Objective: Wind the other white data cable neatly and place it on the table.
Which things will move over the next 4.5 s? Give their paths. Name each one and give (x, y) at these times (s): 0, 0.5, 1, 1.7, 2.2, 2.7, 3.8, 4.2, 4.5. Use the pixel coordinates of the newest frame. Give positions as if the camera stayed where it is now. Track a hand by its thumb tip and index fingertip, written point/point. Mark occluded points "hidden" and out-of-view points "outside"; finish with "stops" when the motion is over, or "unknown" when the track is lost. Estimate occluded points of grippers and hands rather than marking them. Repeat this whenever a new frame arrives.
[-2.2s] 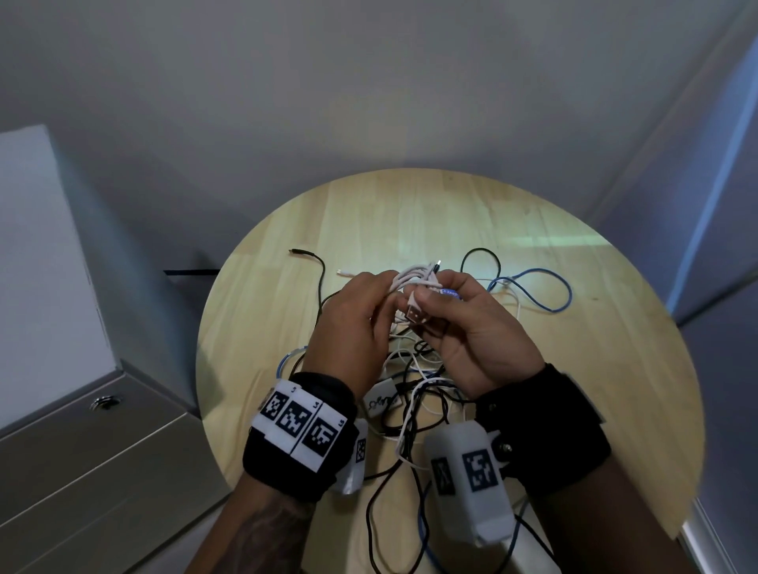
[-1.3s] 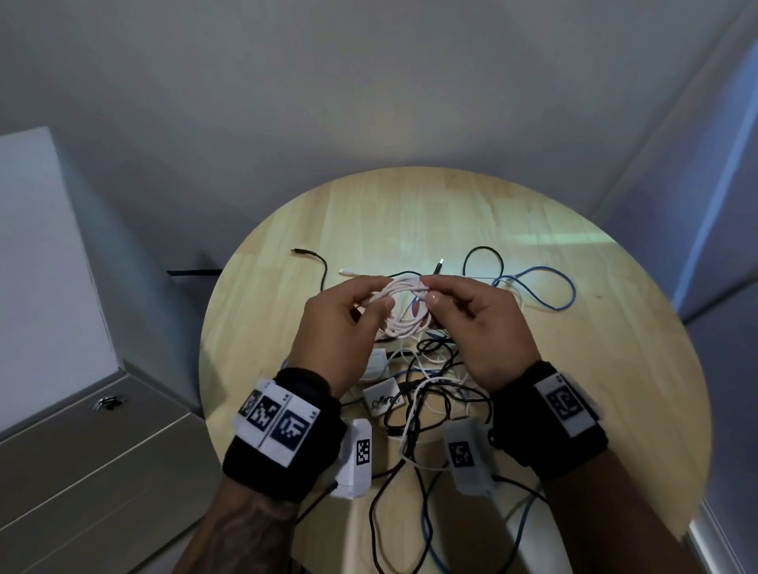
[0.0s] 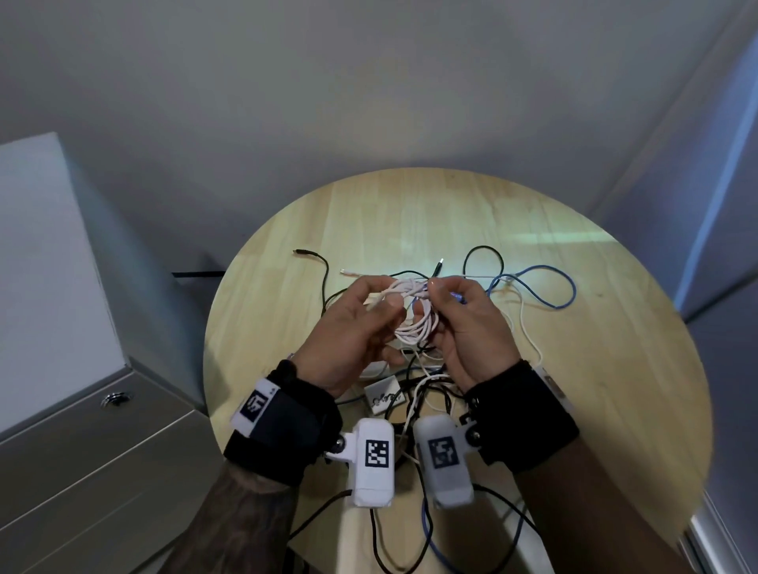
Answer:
white data cable: (411, 310) (407, 307) (390, 301) (323, 291) (272, 296) (275, 295) (348, 289) (374, 306) (380, 304)
left hand: (402, 295)/(407, 292) (387, 285)/(411, 287) (373, 291)/(390, 290) (307, 284)/(316, 282) (261, 289)/(248, 284) (255, 269)/(248, 262) (352, 296)/(343, 307) (368, 309)/(363, 322) (369, 308)/(370, 308)
right hand: (432, 282)/(434, 286) (424, 277)/(394, 288) (405, 319)/(393, 323) (390, 322)/(389, 307) (437, 330)/(439, 328) (450, 323)/(451, 320) (366, 312)/(377, 285) (384, 305)/(387, 312) (389, 305)/(384, 309)

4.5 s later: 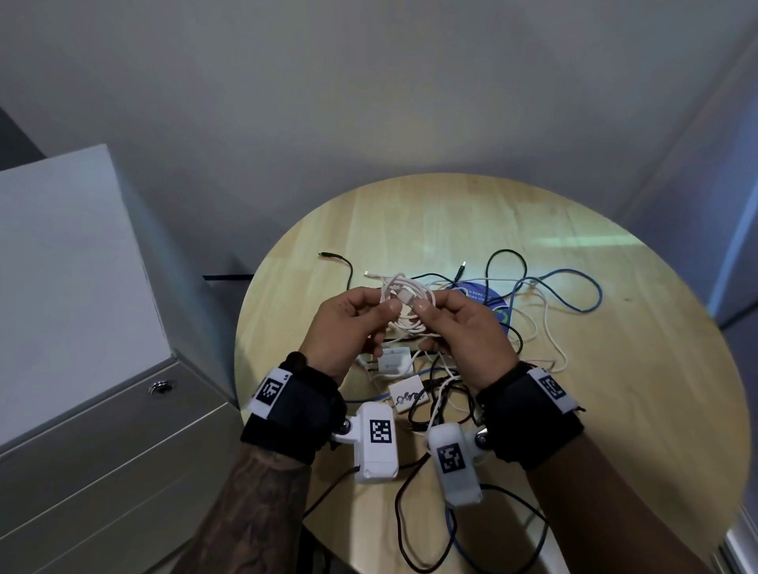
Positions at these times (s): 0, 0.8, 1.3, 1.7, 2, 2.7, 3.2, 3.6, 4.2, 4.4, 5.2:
white data cable: (407, 302) (419, 288) (396, 283) (396, 280) (398, 280) (416, 321) (412, 314) (415, 314) (414, 335) (398, 325) (323, 296)
left hand: (397, 306)/(397, 307) (402, 296)/(406, 290) (391, 292)/(401, 288) (390, 287)/(404, 285) (388, 285)/(404, 287) (406, 315)/(410, 330) (398, 309)/(398, 330) (400, 307)/(402, 326) (407, 317)/(402, 340) (394, 311)/(396, 329) (329, 283)/(332, 297)
right hand: (416, 303)/(412, 307) (428, 307)/(424, 300) (421, 309)/(421, 294) (424, 312)/(427, 293) (420, 314)/(427, 290) (429, 306)/(439, 249) (419, 320)/(427, 299) (409, 310)/(409, 303) (413, 318)/(403, 315) (413, 328)/(401, 311) (391, 302)/(384, 302)

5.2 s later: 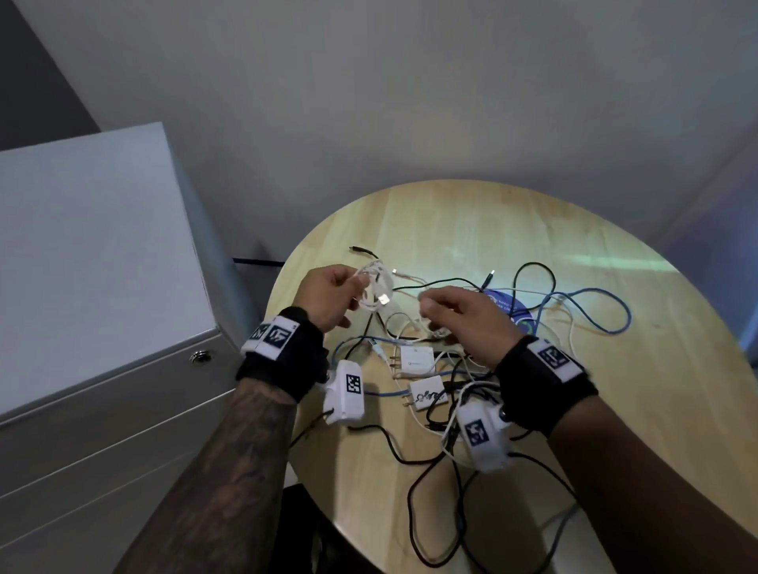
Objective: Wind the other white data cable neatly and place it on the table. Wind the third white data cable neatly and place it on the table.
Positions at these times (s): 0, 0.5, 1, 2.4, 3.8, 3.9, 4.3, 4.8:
white data cable: (373, 286) (336, 288) (345, 288) stops
off-white data cable: (571, 329) (571, 329) (571, 329) (472, 241) (476, 249) (478, 250) (477, 265) (478, 279)
left hand: (364, 277)/(365, 291) (324, 276)/(313, 276) (420, 319)/(411, 309) (388, 235)/(408, 258) (407, 246)/(431, 259) (411, 243)/(432, 253) (389, 270)/(398, 250) (460, 276)/(482, 266)
right hand: (424, 301)/(417, 301) (488, 346)/(483, 336) (507, 347)/(505, 336) (579, 293)/(574, 289) (683, 234)/(680, 232) (694, 237)/(690, 233) (691, 258)/(679, 259) (508, 280)/(503, 265)

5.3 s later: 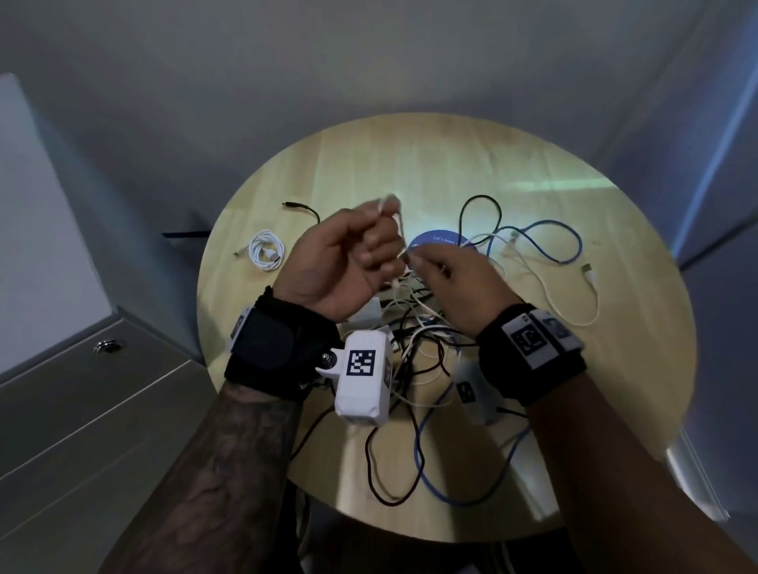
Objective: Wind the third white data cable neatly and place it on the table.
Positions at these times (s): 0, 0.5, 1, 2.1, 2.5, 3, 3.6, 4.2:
off-white data cable: (402, 238) (401, 245) (421, 221) (412, 227) (398, 201) (438, 184) (408, 241) (393, 239)
left hand: (381, 216)/(398, 210) (388, 226)/(396, 243) (408, 231)/(431, 239) (398, 202)/(423, 202) (377, 151)/(395, 144) (437, 154)/(479, 179) (403, 202)/(421, 195) (369, 214)/(403, 216)
right hand: (412, 256)/(400, 261) (424, 235)/(421, 252) (447, 213)/(435, 218) (433, 232)/(413, 233) (415, 241)/(426, 267) (473, 116)/(469, 132) (429, 309)/(444, 334) (417, 271)/(396, 274)

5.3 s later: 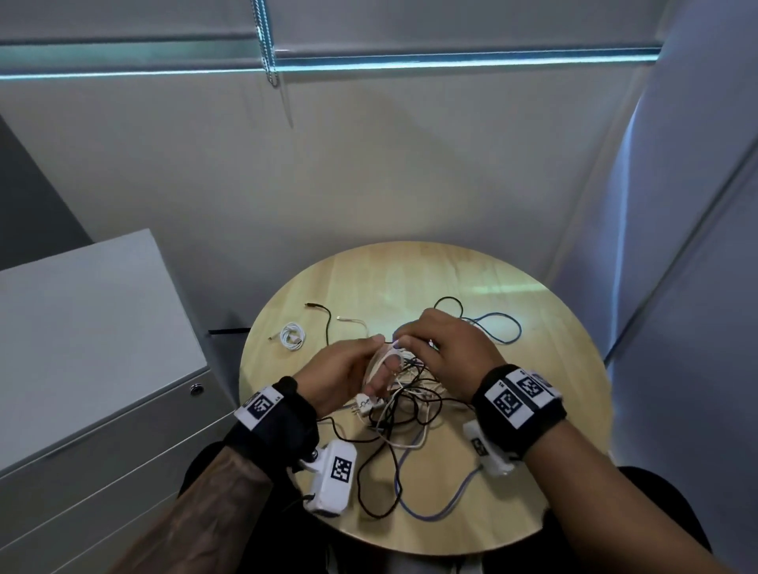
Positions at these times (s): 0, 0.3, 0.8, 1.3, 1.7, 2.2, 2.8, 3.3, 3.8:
off-white data cable: (384, 365) (393, 371) (405, 370) (419, 368) (409, 367) (413, 366) (404, 362) (417, 351) (412, 368)
left hand: (391, 341)/(397, 367) (383, 343)/(376, 366) (400, 347)/(395, 368) (412, 349)/(413, 371) (399, 339)/(398, 360) (407, 337)/(407, 358) (392, 332)/(405, 352) (407, 345)/(426, 343) (412, 351)/(406, 366)
right hand: (404, 338)/(395, 339) (391, 378)/(385, 372) (400, 375)/(399, 372) (418, 376)/(408, 373) (428, 359)/(415, 356) (426, 346)/(418, 340) (390, 389)/(399, 337) (412, 347)/(413, 339) (422, 342)/(417, 343)

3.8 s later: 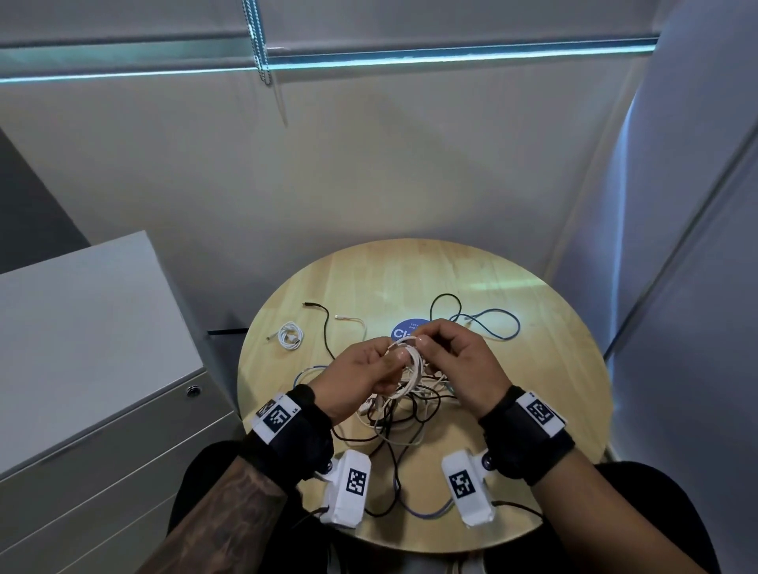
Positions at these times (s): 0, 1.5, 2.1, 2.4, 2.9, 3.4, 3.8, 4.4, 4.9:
off-white data cable: (407, 367) (405, 362) (396, 360) (402, 358) (396, 350) (394, 345) (387, 348) (378, 349) (323, 358)
left hand: (407, 350)/(402, 365) (396, 346)/(398, 367) (390, 334)/(398, 338) (399, 339)/(406, 336) (381, 326)/(392, 324) (385, 335)/(386, 332) (376, 343)/(383, 347) (365, 341)/(377, 337) (314, 347)/(317, 353)
right hand: (418, 341)/(412, 342) (440, 297)/(443, 301) (397, 356)/(401, 340) (386, 359)/(405, 343) (399, 361)/(399, 330) (401, 352)/(400, 326) (394, 346)/(394, 331) (397, 347)/(389, 337) (405, 384)/(402, 372)

